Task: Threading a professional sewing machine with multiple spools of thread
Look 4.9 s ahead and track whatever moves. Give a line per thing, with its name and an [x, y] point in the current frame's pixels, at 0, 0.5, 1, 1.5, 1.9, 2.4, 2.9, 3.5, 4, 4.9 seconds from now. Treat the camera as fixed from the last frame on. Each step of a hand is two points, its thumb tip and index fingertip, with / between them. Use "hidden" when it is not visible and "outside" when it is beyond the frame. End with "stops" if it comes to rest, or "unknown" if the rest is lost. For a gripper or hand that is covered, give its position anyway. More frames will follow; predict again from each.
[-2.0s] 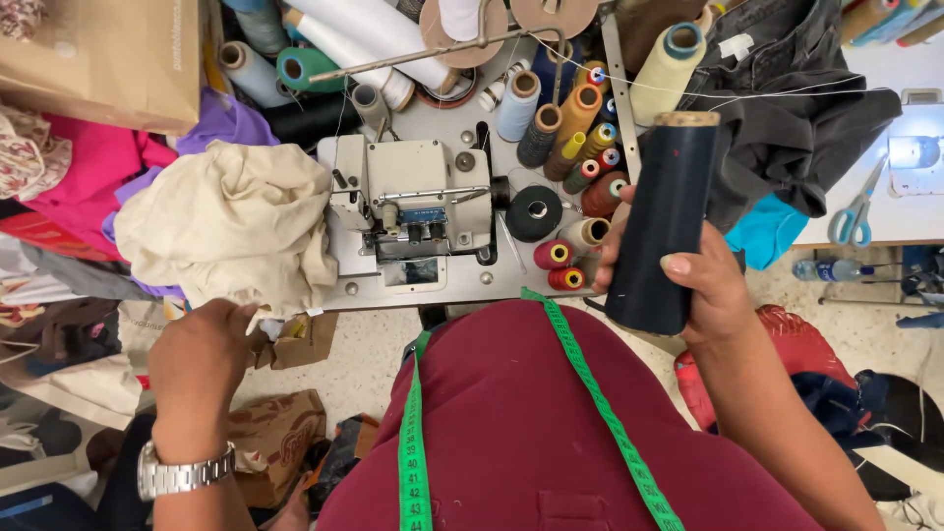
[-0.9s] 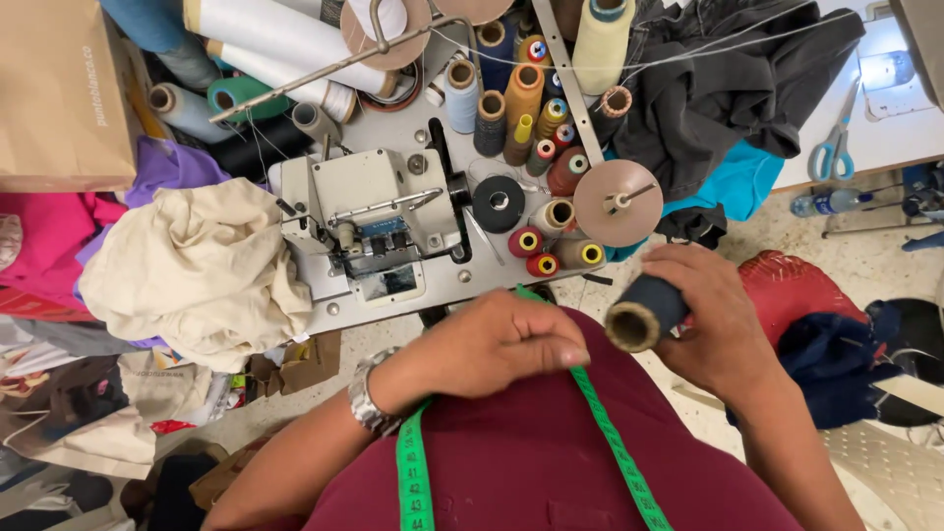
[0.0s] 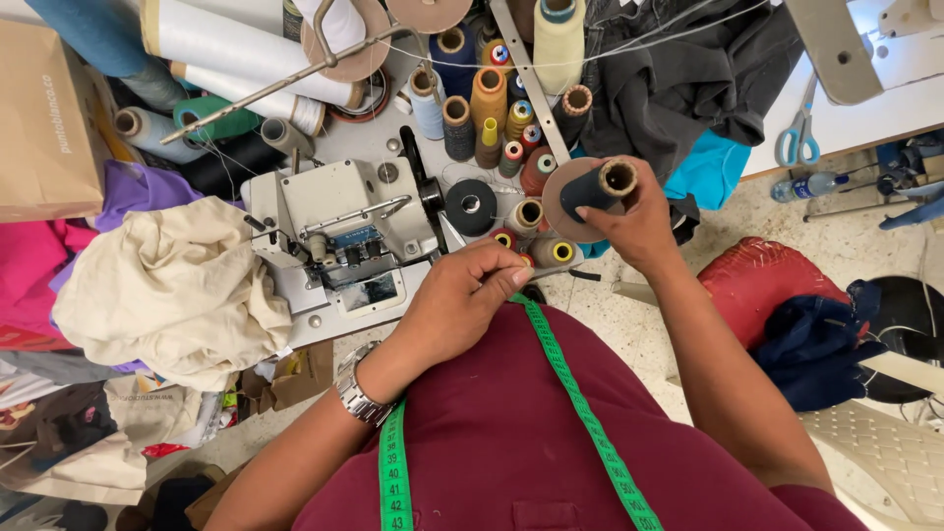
tall navy thread cone: [596, 190] [611, 179] stops
blue-handled scissors: [801, 130] [801, 130] [801, 130] [801, 130] [801, 130] [801, 130] [801, 130] [801, 130] [801, 130] [774, 174]
white thread strand: [686, 30] [686, 30] [736, 68] [721, 176] [655, 203] [653, 182] [653, 180] [659, 204] hidden hidden
left hand: [525, 271]/[531, 280] [543, 259]/[547, 268] [578, 247]/[580, 260] [583, 233]/[595, 240] [634, 232]/[643, 234] [667, 244]/[674, 245] [674, 225]/[682, 234] [716, 251]/[720, 255] [715, 251]/[693, 270] [718, 230]/[691, 265]
right hand: [581, 210]/[609, 157] [681, 127]/[699, 78] [729, 86]/[711, 89] [714, 242]/[697, 238] [633, 274]/[624, 273] [617, 268]/[601, 262] [633, 256]/[616, 264] [636, 306]/[622, 315] [635, 319]/[634, 302] [788, 157]/[806, 144]

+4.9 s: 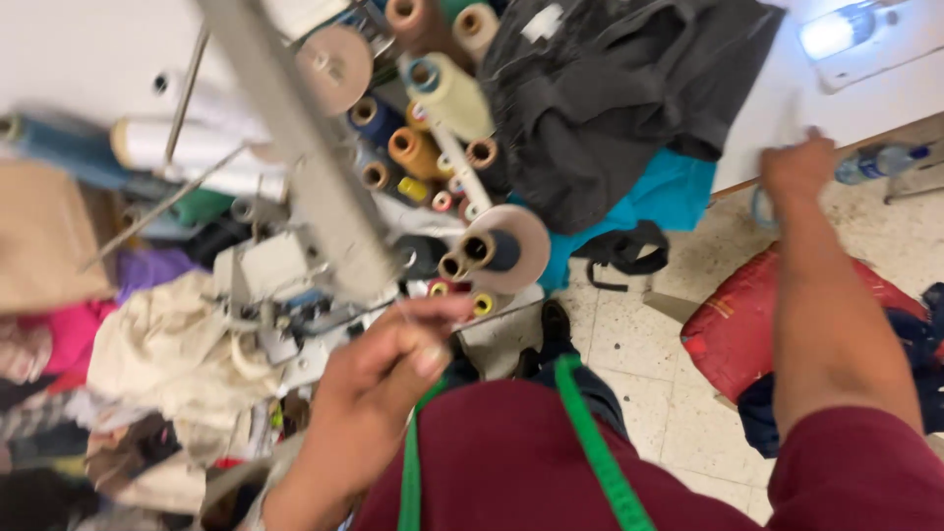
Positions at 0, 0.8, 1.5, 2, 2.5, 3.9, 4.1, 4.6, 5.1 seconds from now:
blue-handled scissors: [779, 174] [501, 434] [492, 419] [499, 420] [534, 419] [726, 144] stops
white thread strand: hidden [407, 318] [413, 298] [411, 300] [394, 305] [391, 250] [383, 250] [382, 273] [418, 275]
left hand: [437, 346]/[436, 374] [411, 358]/[439, 367] [421, 336]/[433, 348] [421, 342]/[424, 365] [406, 343]/[404, 363] [400, 286]/[414, 292] [391, 298]/[402, 314] [381, 320]/[396, 334] [407, 331]/[414, 354]
right hand: [796, 153]/[820, 134] [525, 398]/[537, 391] [456, 376]/[482, 363] [447, 384]/[480, 369] [452, 438]/[469, 382] [654, 354]/[602, 328] outside [433, 410]/[424, 359] [427, 360]/[427, 332]

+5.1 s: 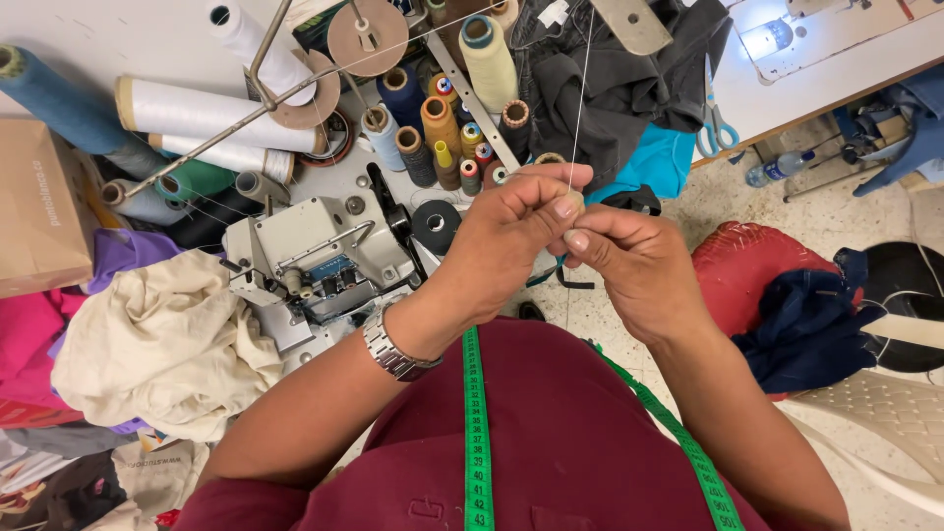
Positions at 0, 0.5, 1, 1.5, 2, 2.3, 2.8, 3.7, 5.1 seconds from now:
white thread strand: [574, 155] [594, 149] [597, 119] [626, 87] [623, 88] [612, 92] [603, 103] [612, 107] [598, 24]
left hand: [572, 201]/[578, 222] [596, 182]/[609, 182] [601, 155]/[616, 161] [605, 142]/[622, 163] [615, 143]/[617, 164] [605, 132]/[609, 161] [588, 127]/[594, 162] [603, 139]/[601, 170] [422, 346]/[426, 344]
right hand: [570, 243]/[556, 228] [584, 236]/[580, 236] [606, 207]/[602, 202] [656, 128]/[643, 128] [626, 133]/[642, 150] [615, 152]/[638, 160] [591, 221]/[613, 223] [588, 192]/[591, 191] unknown

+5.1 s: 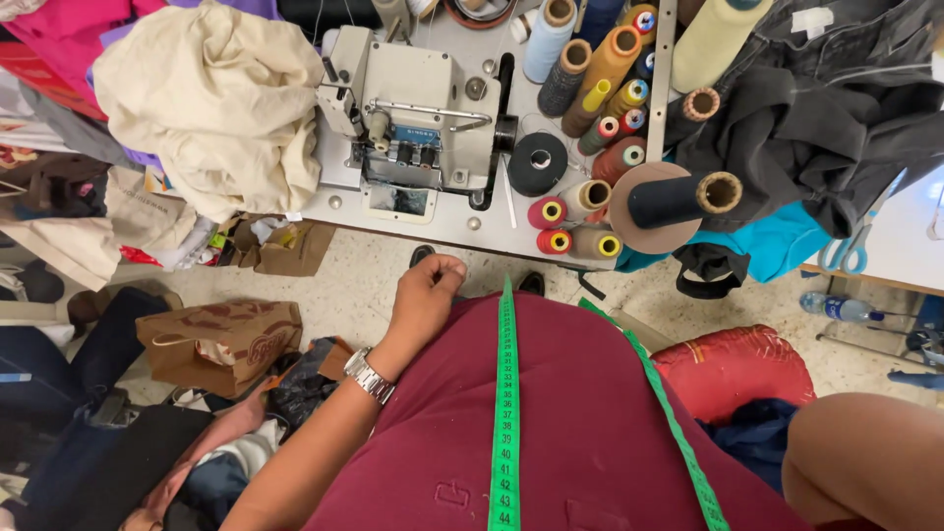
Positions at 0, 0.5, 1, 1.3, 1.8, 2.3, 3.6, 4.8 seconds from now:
white thread cone: outside outside outside outside outside outside [460, 154] [444, 247]
left hand: [460, 272]/[464, 272] [487, 259]/[488, 259] [462, 239]/[466, 240] [237, 4]/outside outside outside [342, 227]/[355, 220] [298, 288]/[322, 281]

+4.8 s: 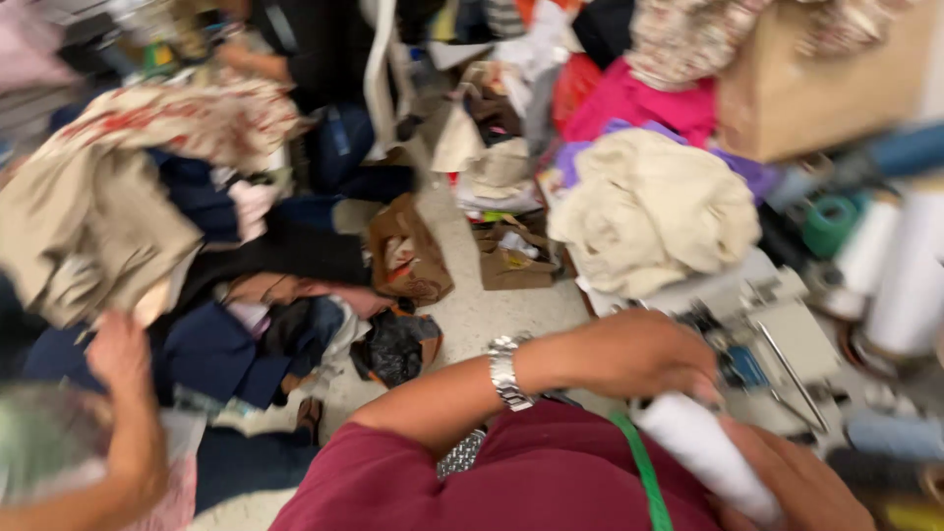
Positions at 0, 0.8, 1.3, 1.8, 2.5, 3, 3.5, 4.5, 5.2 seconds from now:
white thread cone: [711, 454] [817, 494] [803, 249] [879, 118] [942, 170] [923, 123] outside hidden hidden
left hand: [710, 400]/[700, 403] [824, 476]/[842, 436] [804, 266]/[812, 203] [893, 114]/[872, 85] outside [907, 185]/[941, 174] [926, 186]/[941, 173] [907, 189]/[937, 187] [885, 199]/[909, 186]
right hand: [736, 495]/[733, 415] [757, 517]/[877, 516] [755, 505]/[835, 495] [713, 514]/[762, 519] [683, 512]/[719, 522] [663, 524]/outside [658, 519]/outside [662, 509]/[690, 522] [658, 515]/[685, 529]

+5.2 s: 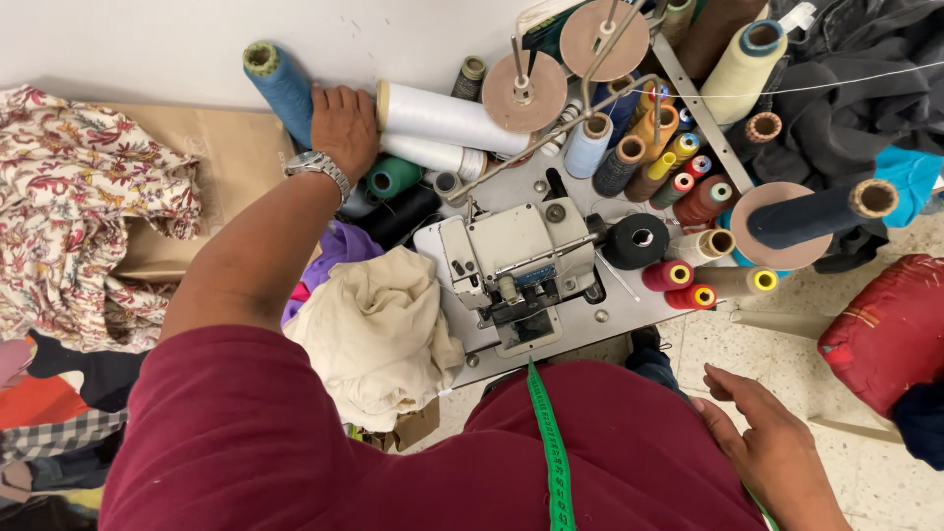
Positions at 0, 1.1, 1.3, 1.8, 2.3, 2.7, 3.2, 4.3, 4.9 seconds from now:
short black thread spool: [636, 240] [636, 240] [636, 240] [636, 240] [635, 237] [648, 280] [636, 327] [635, 229] [638, 225]
left hand: [370, 123]/[358, 102] [419, 319]/[410, 315] [493, 371]/[488, 371] [531, 415]/[524, 416] [554, 437]/[547, 436] [591, 396]/[566, 386] [606, 361]/[573, 355] [412, 266]/[407, 251] [393, 207]/[390, 191]
right hand: [700, 406]/[706, 372] [651, 270]/[659, 260] [640, 252]/[640, 240] [636, 250]/[637, 222] [643, 250]/[648, 220] [680, 284]/[679, 252] [656, 345]/[648, 314] [638, 251]/[651, 222] [710, 352]/[726, 337]

